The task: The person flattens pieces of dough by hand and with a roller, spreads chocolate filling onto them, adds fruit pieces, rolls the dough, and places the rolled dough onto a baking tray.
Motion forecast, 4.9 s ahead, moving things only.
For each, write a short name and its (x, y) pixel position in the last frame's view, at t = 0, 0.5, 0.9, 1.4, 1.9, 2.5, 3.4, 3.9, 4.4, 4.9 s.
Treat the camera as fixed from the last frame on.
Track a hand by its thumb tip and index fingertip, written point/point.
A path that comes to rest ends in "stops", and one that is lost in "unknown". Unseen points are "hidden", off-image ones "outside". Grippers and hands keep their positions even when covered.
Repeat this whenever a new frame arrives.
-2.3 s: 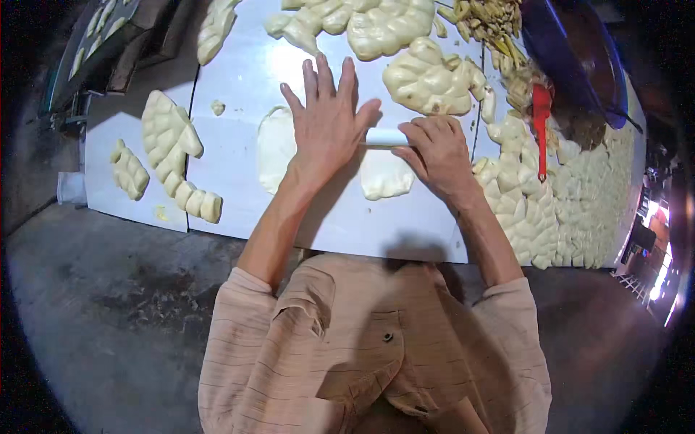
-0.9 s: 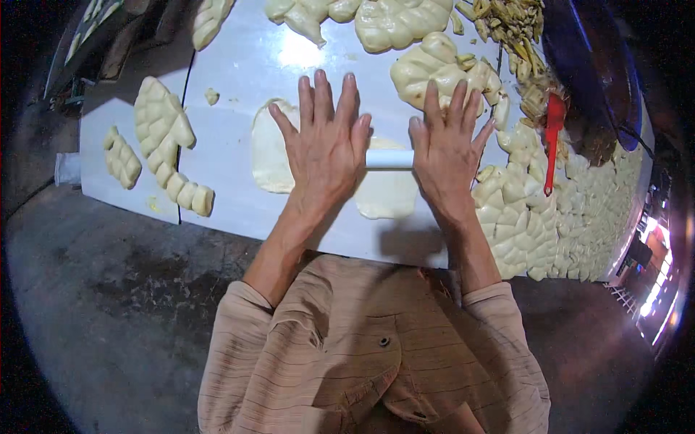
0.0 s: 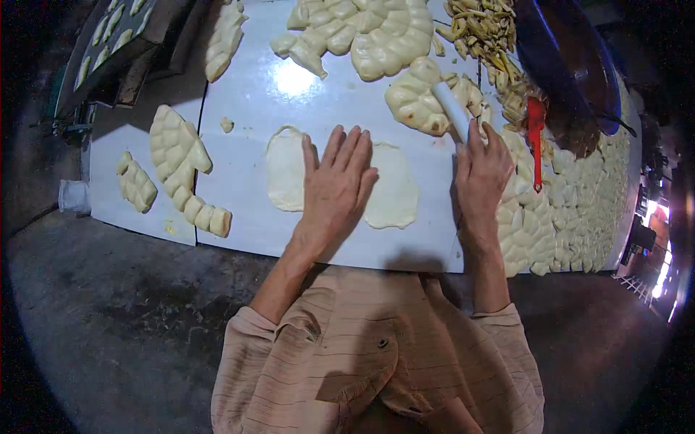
white rolling pin: (465, 132) (471, 145) stops
red spatula: (535, 132) (535, 132) (536, 134) (571, 127) (555, 75) (559, 82) (558, 119) (413, 190) (416, 197) (420, 190)
left hand: (375, 170)/(364, 132) (391, 175)/(369, 124) (384, 255)/(378, 209) (382, 251)/(375, 211) (361, 251)/(352, 223) (356, 251)/(353, 228) (370, 240)/(365, 218) stops
right hand: (456, 145)/(470, 121) (376, 175)/(392, 129) (533, 141)/(548, 135) (571, 140)/(575, 133) (563, 77)/(559, 67) (562, 79)/(559, 85) (561, 123)/(549, 115) (427, 198)/(425, 186) (434, 207)/(434, 195) (438, 198)/(437, 183)

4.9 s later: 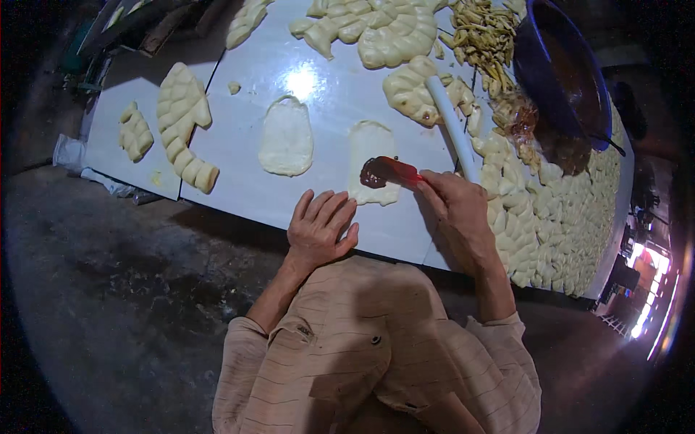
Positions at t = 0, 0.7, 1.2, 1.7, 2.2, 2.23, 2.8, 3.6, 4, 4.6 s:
red spatula: (407, 175) (460, 151) (558, 99) (559, 107) (566, 104) (564, 99) (362, 119) (332, 154) (340, 148) (574, 128)
left hand: (350, 222)/(353, 200) (341, 229)/(346, 203) (342, 235)/(348, 214) (339, 236)/(341, 210) (341, 234)/(341, 207) (342, 233)/(342, 206) (326, 208)/(303, 174) (330, 195)/(313, 147) (316, 206)/(302, 161) (305, 200)/(296, 168)
right hand: (424, 184)/(425, 170) (470, 152)/(460, 151) (565, 99)/(567, 99) (563, 107)/(560, 111) (571, 103)/(566, 110) (570, 100)/(566, 107) (374, 122)/(373, 113) (342, 162)/(351, 151) (346, 155)/(357, 149) (574, 131)/(578, 125)

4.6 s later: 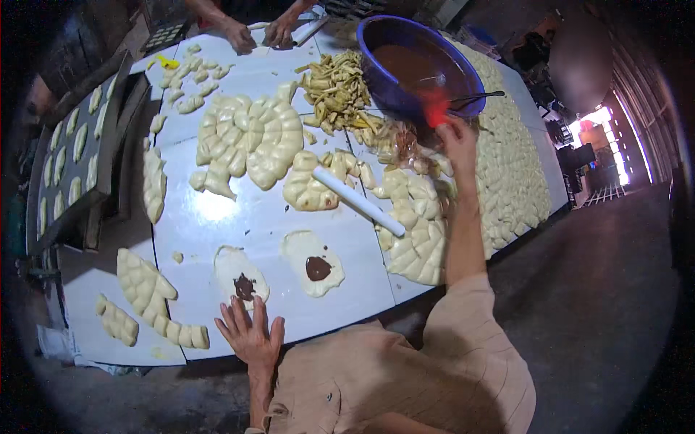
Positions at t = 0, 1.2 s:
red spatula: (439, 117) (451, 132)
right hand: (440, 121)/(440, 112) (453, 136)/(455, 131)

